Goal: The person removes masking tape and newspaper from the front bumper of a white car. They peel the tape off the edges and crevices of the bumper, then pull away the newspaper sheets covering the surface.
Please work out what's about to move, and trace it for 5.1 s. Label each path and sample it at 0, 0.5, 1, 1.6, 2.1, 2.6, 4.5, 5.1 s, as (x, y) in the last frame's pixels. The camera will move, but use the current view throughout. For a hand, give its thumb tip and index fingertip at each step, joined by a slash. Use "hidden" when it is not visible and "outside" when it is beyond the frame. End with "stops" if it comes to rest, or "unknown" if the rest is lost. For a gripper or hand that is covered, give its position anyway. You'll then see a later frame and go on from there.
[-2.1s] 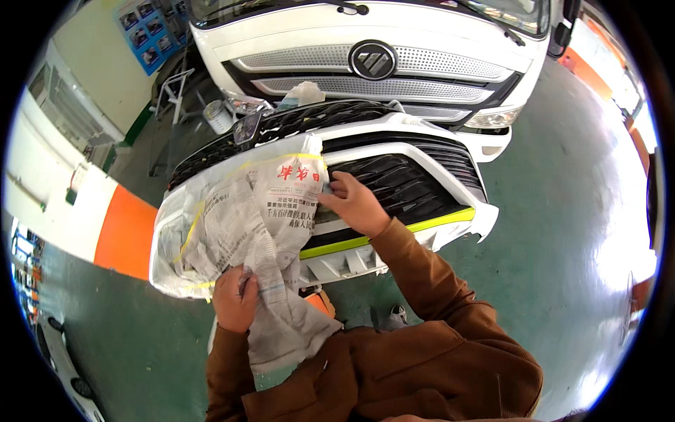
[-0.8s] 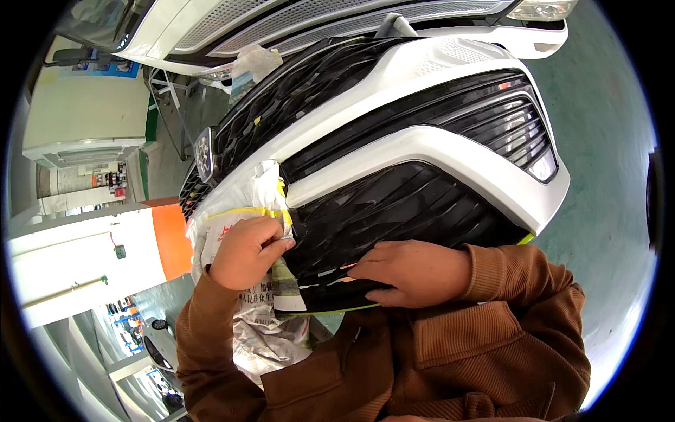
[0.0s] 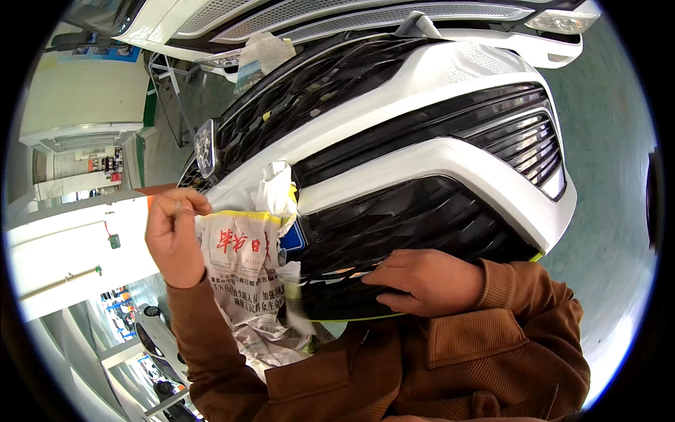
large newspaper sheet with yellow tape: (249, 283) (260, 290) (259, 281) (262, 283) (272, 283) (251, 320) (226, 313) (226, 313)
paint-dusted newspaper sheet with yellow tape: (206, 278) (206, 278) (206, 278) (206, 278) (206, 278) (206, 278) (241, 267) (236, 273)
left hand: (211, 209)/(205, 212) (291, 220)/(277, 215) (263, 201)/(257, 202) (296, 199)/(273, 180) (287, 180)/(277, 171) (219, 358)/(200, 342) (236, 293)/(237, 292) (233, 299)/(234, 297)
right hand: (384, 302)/(369, 278) (384, 302)/(369, 279) (383, 300)/(368, 280) (383, 300)/(368, 277) (392, 284)/(376, 265) (320, 300)/(302, 247) (358, 340)/(367, 340) (225, 296)/(228, 292)

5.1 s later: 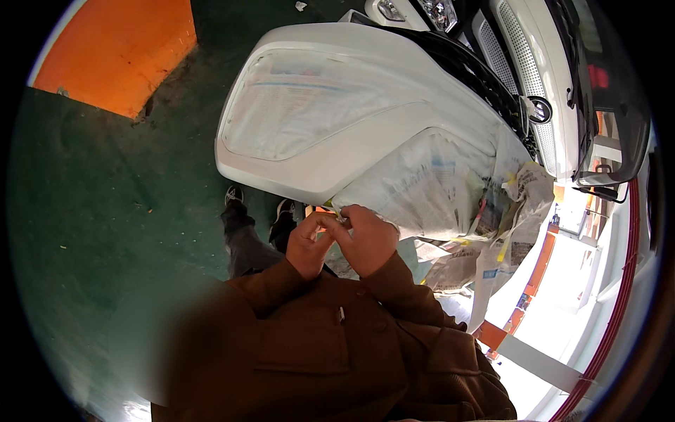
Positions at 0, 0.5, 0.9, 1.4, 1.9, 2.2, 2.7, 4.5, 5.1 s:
paint-dusted newspaper sheet with yellow tape: (422, 190) (434, 186) (436, 194) (431, 193) (426, 186) (418, 187) (456, 200) (507, 239) (481, 240)
left hand: (337, 231)/(339, 227) (356, 251)/(359, 243) (356, 219)/(356, 223) (357, 238)/(356, 245) (351, 226)/(349, 217) (345, 238)/(339, 229) (396, 227)/(408, 196) (465, 259)/(497, 218) (448, 238)/(464, 210)
right hand: (331, 222)/(344, 214) (392, 236)/(395, 241) (428, 243)/(428, 250) (425, 244)/(426, 249) (428, 239)/(429, 241) (423, 236)/(424, 237) (461, 229)/(460, 235) (516, 230)/(522, 217) (461, 162)/(466, 157)

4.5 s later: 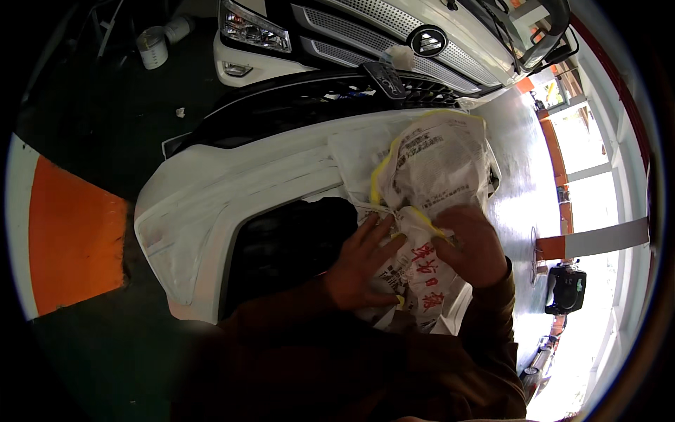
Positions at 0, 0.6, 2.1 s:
paint-dusted newspaper sheet with yellow tape: (420, 264) (390, 279) (393, 268)
left hand: (393, 297)/(404, 237) (343, 302)/(348, 263) (338, 240)/(335, 208)
right hand: (431, 242)/(431, 222) (326, 209)/(324, 203) (383, 227)/(381, 220)

